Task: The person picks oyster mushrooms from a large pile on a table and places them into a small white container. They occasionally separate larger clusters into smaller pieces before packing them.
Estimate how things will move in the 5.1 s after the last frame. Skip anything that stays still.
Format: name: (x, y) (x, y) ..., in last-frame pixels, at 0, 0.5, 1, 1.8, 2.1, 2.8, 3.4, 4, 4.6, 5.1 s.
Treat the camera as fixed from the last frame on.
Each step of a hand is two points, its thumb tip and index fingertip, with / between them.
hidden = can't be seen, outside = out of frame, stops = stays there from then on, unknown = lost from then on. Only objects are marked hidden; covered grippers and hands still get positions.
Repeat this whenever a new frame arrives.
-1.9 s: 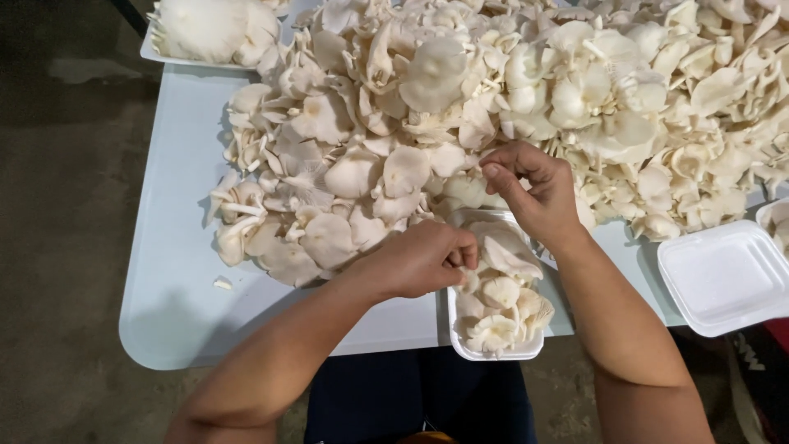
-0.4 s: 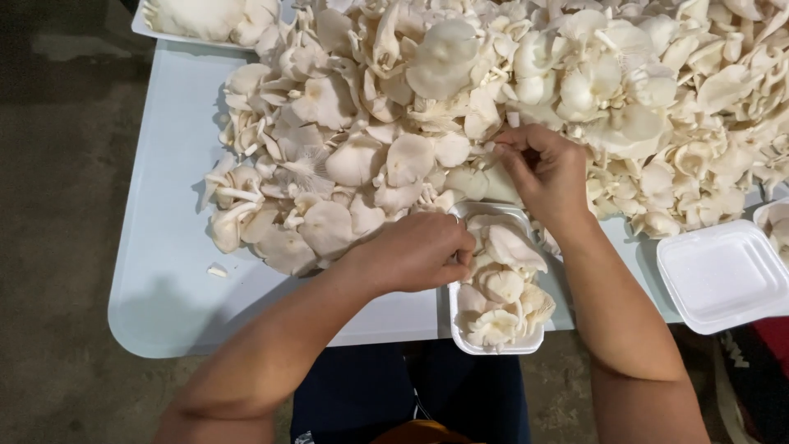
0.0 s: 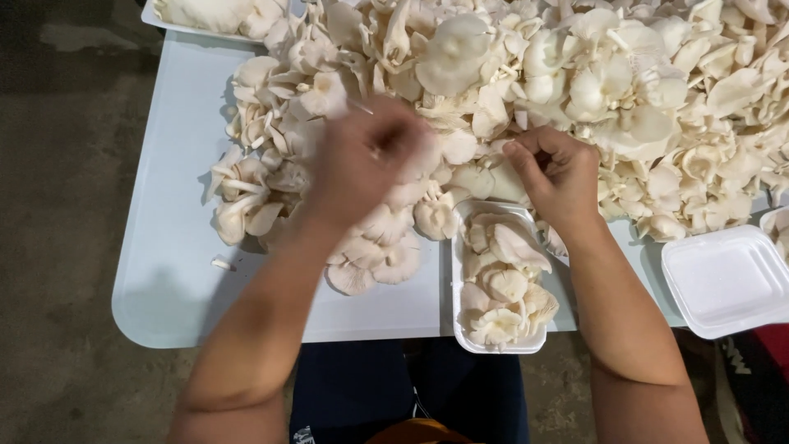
cream oyster mushroom: (489, 113) (489, 113) (489, 113) (489, 113) (489, 113) (491, 109) (520, 116) (489, 168) (530, 160) (485, 166)
left hand: (422, 146)/(423, 146) (339, 91)/(350, 92) (274, 81)/(277, 94) (441, 207)/(460, 207) (438, 202)/(443, 209) (459, 215)/(459, 215) (470, 190)/(476, 172) (474, 182)/(471, 146) (436, 209)/(476, 177) (465, 166)/(473, 133)
right hand: (508, 143)/(511, 151) (507, 145)/(507, 149) (501, 148)/(505, 152) (494, 157)/(498, 153) (535, 140)/(530, 138) (496, 140)/(508, 121) (536, 139)/(530, 141) (514, 203)/(500, 191) (540, 157)/(542, 129) (469, 195)/(477, 180)

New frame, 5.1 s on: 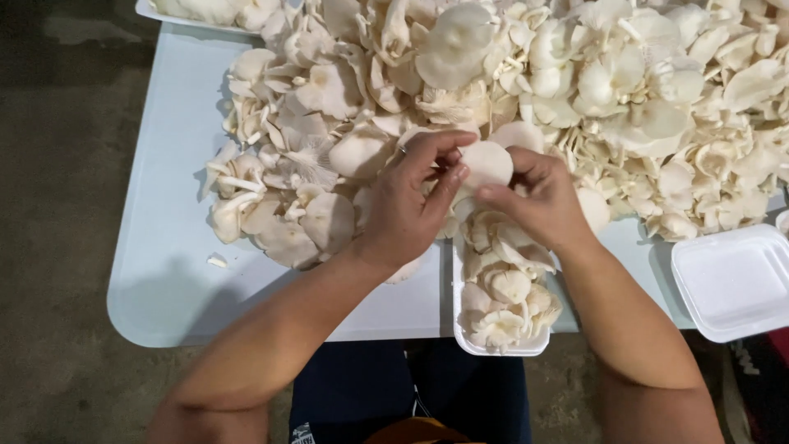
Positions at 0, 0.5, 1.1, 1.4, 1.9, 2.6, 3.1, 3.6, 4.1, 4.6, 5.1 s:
cream oyster mushroom: (485, 165) (472, 167) (481, 183) (485, 180) (463, 190) (627, 200) (526, 295) (500, 287) (494, 287) stops
left hand: (463, 165)/(472, 131) (459, 169)/(470, 130) (471, 192)/(475, 150) (474, 187)/(473, 145) (481, 204)/(473, 178) (470, 199)/(484, 205) (509, 251)/(513, 231) (514, 304)/(533, 267) (495, 259)/(516, 246) (467, 227)/(473, 223) (500, 289)/(519, 280)
right hand: (469, 194)/(477, 179) (535, 140)/(526, 133) (597, 139)/(548, 139) (504, 190)/(500, 155) (508, 183)/(494, 158) (641, 215)/(672, 190) (546, 306)/(562, 293) (580, 300)/(578, 300) (547, 332)/(541, 318) (556, 308)/(540, 297) (556, 309)/(521, 302)

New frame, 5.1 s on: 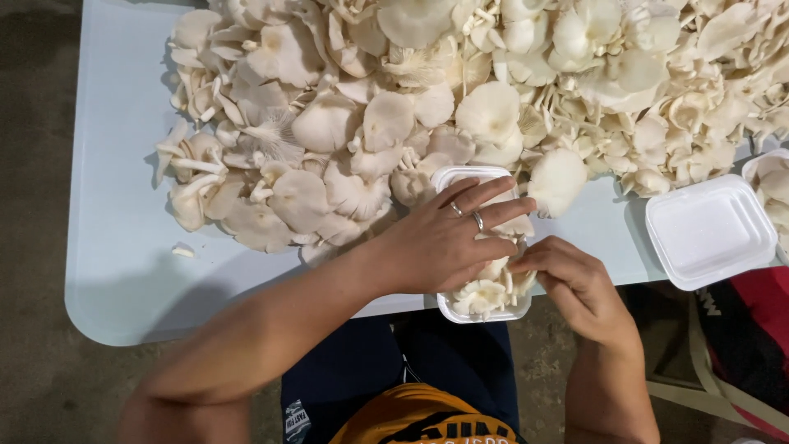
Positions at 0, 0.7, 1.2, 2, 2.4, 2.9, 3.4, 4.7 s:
broad oyster mushroom cap: (488, 111) (488, 111) (488, 111) (488, 111) (488, 111) (548, 149) (472, 171) (451, 155)
left hand: (489, 255)/(509, 245) (466, 210)/(471, 196) (446, 239)/(437, 225) (444, 215)/(434, 208) (457, 202)/(441, 199) (460, 195)/(450, 190) (480, 189)/(485, 127) (452, 158)/(460, 131)
right hand: (546, 271)/(511, 267) (515, 276)/(510, 261) (562, 265)/(556, 238) (550, 277)/(537, 236) (566, 212)/(581, 187) (531, 143)/(536, 125) (496, 215)/(488, 210) (509, 212)/(503, 203)

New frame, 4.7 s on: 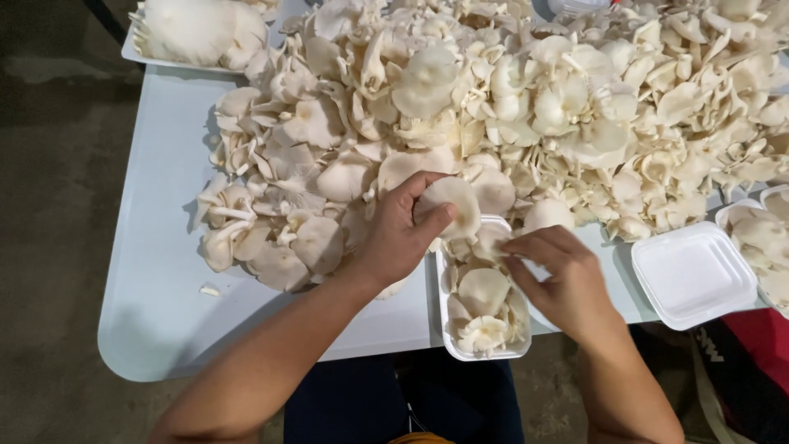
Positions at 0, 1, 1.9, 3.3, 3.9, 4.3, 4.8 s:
broad oyster mushroom cap: (449, 207) (451, 212) (507, 264) (508, 275) (555, 284) (500, 279) (500, 276)
left hand: (450, 210)/(456, 187) (450, 215)/(457, 194) (488, 273)/(515, 238) (503, 286)/(517, 238) (476, 298)/(487, 282) (467, 290)/(470, 256) (494, 294)/(506, 243)
right hand: (502, 257)/(496, 248) (487, 250)/(484, 241) (523, 273)/(535, 250) (519, 281)/(536, 257) (574, 289)/(590, 278) (502, 282)/(517, 259) (511, 275)/(515, 237)

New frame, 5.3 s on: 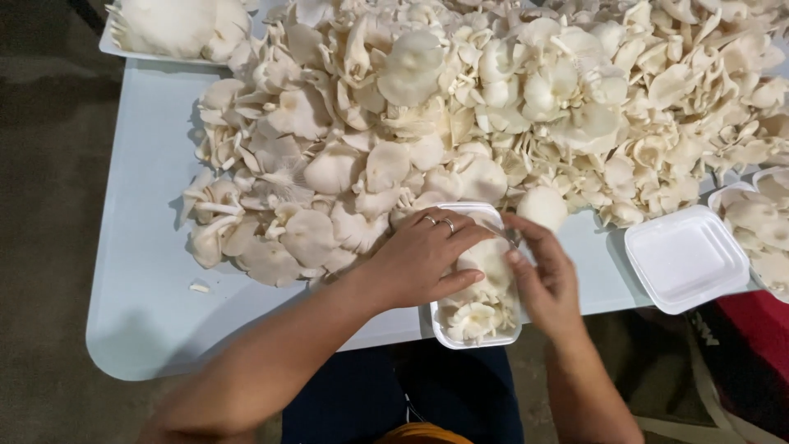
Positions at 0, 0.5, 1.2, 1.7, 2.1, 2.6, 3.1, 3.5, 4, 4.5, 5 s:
small white oyster mushroom: (607, 88) (607, 88) (599, 66) (621, 47) (526, 149) (482, 176) (474, 197) (470, 204) (457, 201) (459, 208) (454, 214)
left hand: (483, 275)/(489, 233) (472, 252)/(477, 238) (469, 246)/(476, 230) (469, 245)/(474, 228) (462, 211)/(457, 168) (449, 191)/(443, 167) (462, 205)/(459, 181) (472, 217)/(460, 186) (474, 221)/(457, 198) (463, 204)/(459, 202) (430, 169)/(454, 198)
right hand: (508, 250)/(508, 219) (667, 65)/(657, 55) (611, 64)/(585, 53) (622, 60)/(630, 57) (541, 158)/(542, 145) (501, 183)/(492, 176) (490, 188)/(475, 186) (485, 180)/(469, 194) (472, 211)/(468, 208) (464, 225)/(467, 220) (462, 220)/(462, 215)

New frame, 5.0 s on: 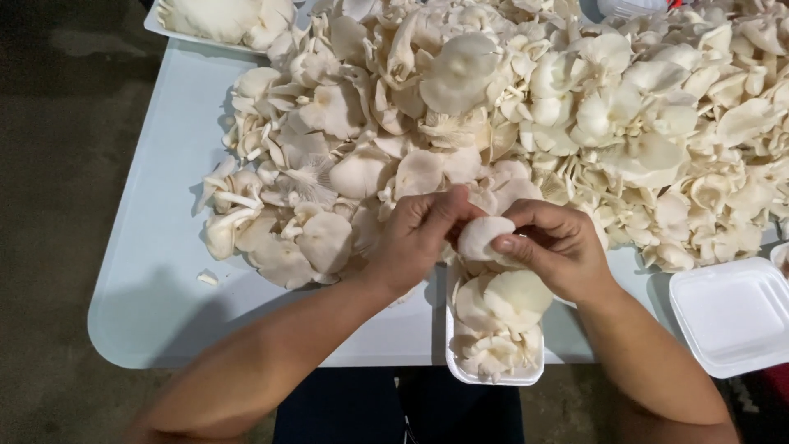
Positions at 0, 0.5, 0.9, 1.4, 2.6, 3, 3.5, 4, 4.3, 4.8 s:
small white oyster mushroom: (485, 237) (496, 216) (512, 242) (501, 225) (479, 239) (487, 223) (483, 250) (484, 248) (491, 234) (488, 225)
left hand: (465, 185)/(487, 219) (505, 242)/(498, 216) (508, 263)/(513, 252) (483, 219)/(487, 235) (469, 198)/(484, 180) (476, 220)/(484, 186) (472, 244)/(487, 217) (475, 242)/(486, 211) (469, 227)/(480, 200) (454, 220)/(476, 206)
right hand: (492, 244)/(493, 238) (509, 234)/(513, 207) (553, 176)/(533, 192) (505, 227)/(509, 214) (488, 240)/(478, 227) (506, 225)/(491, 206) (482, 250)/(473, 228) (482, 246)/(479, 231) (496, 234)/(487, 220) (502, 231)/(497, 214)

